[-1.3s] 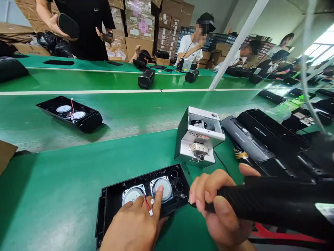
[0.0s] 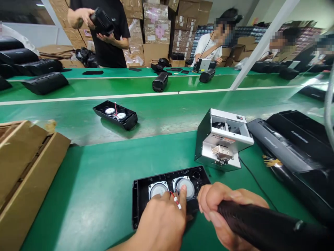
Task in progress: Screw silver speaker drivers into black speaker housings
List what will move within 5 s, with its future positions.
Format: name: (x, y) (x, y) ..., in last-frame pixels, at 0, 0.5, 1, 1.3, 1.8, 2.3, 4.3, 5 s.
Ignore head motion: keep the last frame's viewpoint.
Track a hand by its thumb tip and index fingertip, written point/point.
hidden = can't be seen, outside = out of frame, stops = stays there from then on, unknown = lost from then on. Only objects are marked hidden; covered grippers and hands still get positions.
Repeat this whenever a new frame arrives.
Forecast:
black electric screwdriver: (266, 227) outside (325, 134) outside outside hidden outside (209, 250)
black speaker housing with two silver drivers: (171, 193) (169, 187) (167, 181) (173, 181) (176, 185) (176, 185) (171, 184) (171, 185)
right hand: (209, 210)/(230, 208) (275, 180)/(328, 156) (254, 140)/(290, 121) (272, 169)/(314, 139) (304, 228)/outside unknown

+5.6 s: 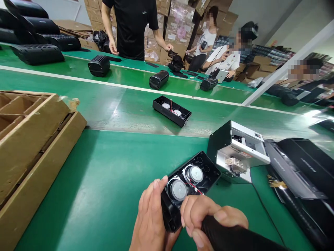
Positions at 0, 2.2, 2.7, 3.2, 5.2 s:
black electric screwdriver: (232, 238) outside outside outside outside
black speaker housing with two silver drivers: (187, 185) hidden (185, 187) (186, 201) (190, 191)
right hand: (199, 230)/(217, 225) (311, 168)/outside (270, 153)/(302, 144) (306, 191)/(333, 165) (283, 155)/(329, 143)

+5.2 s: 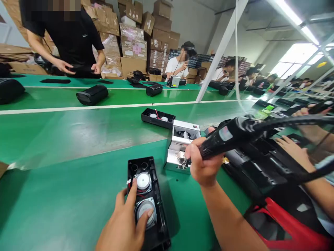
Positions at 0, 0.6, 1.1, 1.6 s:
black electric screwdriver: (222, 140) (239, 113) (217, 132) (211, 164)
right hand: (195, 142)/(213, 125) (213, 119)/(222, 104) (185, 145)/(196, 131) (182, 168)/(199, 145)

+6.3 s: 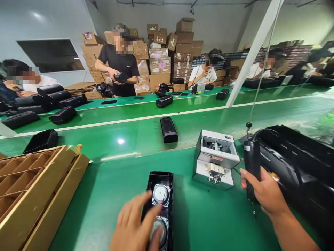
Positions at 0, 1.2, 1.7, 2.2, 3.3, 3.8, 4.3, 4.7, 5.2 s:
black electric screwdriver: (252, 166) (255, 167) (262, 168) (312, 154) (202, 140) (198, 144) (194, 171) (196, 150) (205, 149)
black speaker housing with two silver drivers: hidden (161, 207) (162, 208) (169, 200) (174, 208) (174, 208) stops
right hand: (240, 168)/(243, 171) (244, 168)/(250, 176) (250, 168)/(254, 174) (254, 157)/(290, 137) (183, 153)/(192, 149) (180, 158)/(188, 152) (172, 179)/(180, 169) (176, 166)/(186, 158) (184, 163)/(193, 159)

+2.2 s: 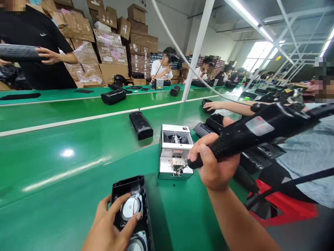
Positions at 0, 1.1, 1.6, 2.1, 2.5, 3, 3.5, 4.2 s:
black electric screwdriver: (245, 136) (159, 138) (156, 143) (154, 178) (154, 151) (163, 148) stops
black speaker housing with two silver drivers: (132, 220) (138, 229) (137, 230) stops
left hand: (130, 211)/(128, 198) (139, 209)/(135, 196) (139, 208)/(135, 197) unknown
right hand: (206, 147)/(229, 122) (139, 159)/(150, 151) (136, 166)/(146, 156) (125, 202)/(135, 182) (130, 180)/(143, 164) (139, 173)/(151, 164) (141, 168)/(150, 161) (142, 169)/(152, 161)

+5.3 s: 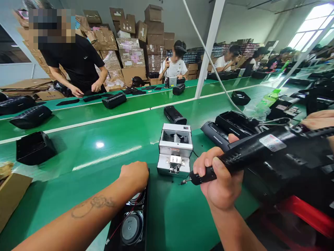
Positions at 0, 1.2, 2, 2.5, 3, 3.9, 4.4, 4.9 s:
black electric screwdriver: (248, 153) (222, 165) (209, 137) (186, 140) (159, 144) (154, 156) (145, 154) (195, 139)
black speaker housing with two silver drivers: (130, 215) (130, 201) (134, 199) (136, 209) (137, 208) (137, 209) (135, 204) (141, 201)
left hand: (146, 182)/(142, 177) (141, 171)/(143, 176) (131, 197)/(134, 185) (135, 202)/(137, 188) (136, 202)/(138, 187) (136, 200)/(138, 185) (135, 197)/(136, 185) (138, 181)/(140, 177)
right hand: (214, 158)/(230, 135) (206, 165)/(216, 147) (177, 147)/(192, 125) (166, 150)/(175, 131) (137, 160)/(147, 138) (132, 171)/(140, 153) (132, 167)/(139, 155) (167, 148)/(177, 132)

